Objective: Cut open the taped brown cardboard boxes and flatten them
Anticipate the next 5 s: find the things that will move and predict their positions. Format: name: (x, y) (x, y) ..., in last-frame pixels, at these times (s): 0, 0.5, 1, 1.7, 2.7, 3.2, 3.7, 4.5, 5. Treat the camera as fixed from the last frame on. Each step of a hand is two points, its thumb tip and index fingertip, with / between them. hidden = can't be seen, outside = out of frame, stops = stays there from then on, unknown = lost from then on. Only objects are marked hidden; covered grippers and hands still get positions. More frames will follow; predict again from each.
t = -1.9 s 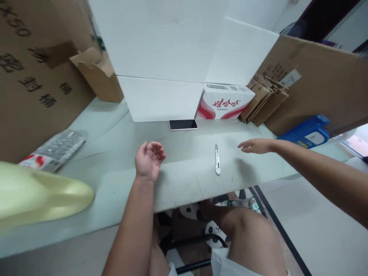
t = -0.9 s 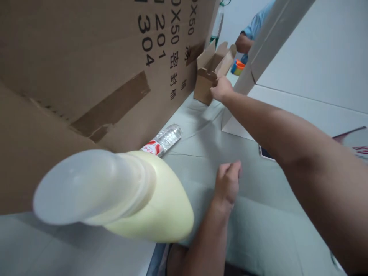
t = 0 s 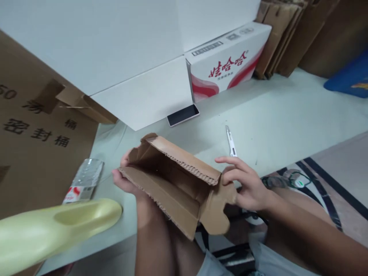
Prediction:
small brown cardboard box: (178, 182) (213, 152) (206, 166) (206, 168) (192, 131) (213, 142) (199, 153) (200, 158) (199, 157)
white utility knife: (231, 141) (231, 141) (231, 141) (231, 141) (231, 141) (231, 141) (232, 142) (264, 179) (239, 206)
left hand: (112, 165)/(133, 164) (156, 145)/(169, 145) (146, 162)/(162, 171) (174, 154)/(157, 141) (166, 148)/(182, 154) (170, 154)/(168, 149) (183, 163)/(193, 153) (189, 167)/(198, 156) (189, 167)/(199, 157)
right hand: (222, 188)/(218, 186) (244, 164)/(245, 142) (245, 176)/(241, 143) (248, 167)/(232, 157) (229, 196)/(213, 167) (233, 168)/(221, 156) (228, 154)/(229, 141) (263, 206)/(268, 204) (246, 229)/(251, 242)

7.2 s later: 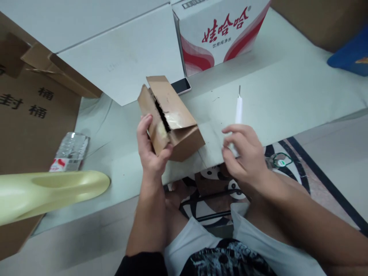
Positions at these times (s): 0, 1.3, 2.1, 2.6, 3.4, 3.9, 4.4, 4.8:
small brown cardboard box: (170, 121) (177, 112) (187, 130) (169, 124) (172, 117) outside (288, 7) (288, 7)
white utility knife: (238, 119) hidden hidden hidden hidden (222, 124) stops
left hand: (174, 149)/(153, 118) (163, 138)/(162, 129) (159, 140)/(152, 135) (124, 135)/(134, 130) (131, 130)/(136, 129) (124, 132)/(130, 125) (138, 125)/(146, 123) (118, 134)/(127, 132)
right hand: (225, 150)/(223, 152) (202, 134)/(203, 116) (226, 116)/(222, 121) (248, 101)/(234, 115) (231, 113)/(222, 114) (314, 91)/(326, 102) (279, 45)/(285, 31) (246, 79)/(244, 76)

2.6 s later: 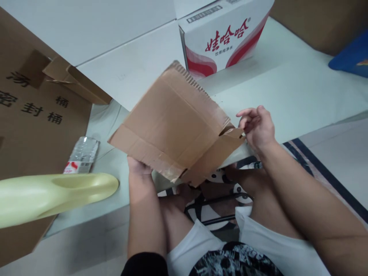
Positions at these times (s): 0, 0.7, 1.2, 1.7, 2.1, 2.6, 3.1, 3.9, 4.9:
small brown cardboard box: (175, 126) (180, 120) outside (285, 22) stops
small brown cardboard box: (75, 82) (75, 82) (75, 82) (75, 82) (75, 82) (75, 82) (67, 105) (174, 151) (189, 134)
left hand: (134, 138)/(143, 133) (141, 132)/(145, 132) (134, 135)/(140, 128) (147, 128)/(155, 126) (130, 137)/(138, 134) (100, 155)/(101, 170) (97, 156)/(97, 169) (119, 146)/(135, 138) unknown
right hand: (253, 104)/(239, 117) (236, 116)/(228, 116) (317, 93)/(329, 103) (281, 50)/(286, 38) (249, 83)/(247, 80) (110, 119)/(104, 118) (70, 116)/(70, 117) (205, 146)/(209, 133) (225, 159)/(199, 144)

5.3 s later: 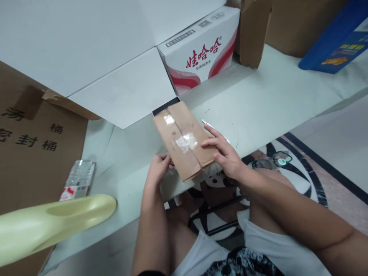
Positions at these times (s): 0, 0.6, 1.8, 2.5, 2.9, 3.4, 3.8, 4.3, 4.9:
small brown cardboard box: (184, 140) (184, 144) (179, 142) (179, 142) (180, 143) (179, 143) (169, 142) (177, 141) (180, 140)
white utility knife: (214, 130) (215, 131) (226, 156) (217, 160) (219, 165) (217, 140) (217, 130) (215, 128) (215, 128)
left hand: (171, 152)/(168, 156) (176, 160)/(177, 146) (178, 164)/(181, 146) (180, 163)/(181, 147) (178, 165)/(182, 147) (177, 166)/(179, 149) (163, 159)/(162, 149) (163, 156)/(159, 147) (159, 159)/(160, 154)
right hand: (208, 156)/(198, 146) (213, 141)/(211, 131) (215, 179)/(209, 162) (203, 176)/(197, 162) (203, 178)/(196, 166) unknown

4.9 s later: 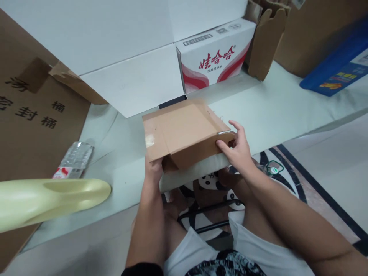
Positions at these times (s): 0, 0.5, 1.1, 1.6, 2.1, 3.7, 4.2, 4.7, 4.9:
small brown cardboard box: (185, 134) (184, 150) (168, 139) (184, 127) (356, 51) hidden hidden (295, 38) (295, 38)
small brown cardboard box: (76, 84) (76, 84) (76, 84) (76, 84) (76, 84) (75, 89) (62, 110) (121, 162) (143, 144)
left hand: (163, 149)/(163, 146) (157, 170)/(154, 164) (111, 148)/(121, 143) (126, 146)/(128, 142) (133, 140)/(137, 142) (80, 158)/(96, 171) (70, 165)/(87, 172) (73, 162)/(74, 150) (87, 148)/(108, 136)
right hand: (216, 141)/(226, 122) (224, 135)/(220, 134) (224, 135)/(228, 127) (236, 135)/(236, 138) outside (83, 100)/(82, 98) (86, 125)/(80, 121) (187, 156)/(190, 147) (191, 151)/(182, 146)

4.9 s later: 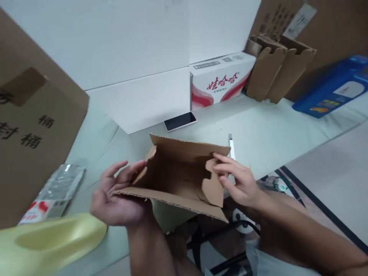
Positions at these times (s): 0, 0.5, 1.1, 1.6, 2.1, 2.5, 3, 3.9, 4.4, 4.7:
small brown cardboard box: (181, 176) (254, 153) (275, 184) (273, 179) (240, 150) (270, 163) (304, 188) (223, 170) (221, 169) (220, 168)
white utility knife: (232, 147) (232, 147) (232, 147) (232, 147) (232, 147) (232, 147) (232, 147) (252, 136) (278, 157) (308, 181)
left hand: (101, 182)/(126, 163) (185, 162)/(182, 154) (206, 155)/(192, 157) (223, 156)/(212, 152) (174, 162)/(169, 164) (203, 177)/(209, 175) (193, 162)/(198, 159) (213, 141)/(205, 126) (214, 141)/(206, 126) (209, 140)/(201, 128)
right hand: (221, 177)/(212, 171) (241, 159)/(236, 144) (272, 174)/(264, 159) (284, 164)/(268, 152) (260, 162)/(234, 166) (294, 192)/(259, 173) (273, 187)/(255, 183) (265, 147)/(259, 138) unknown

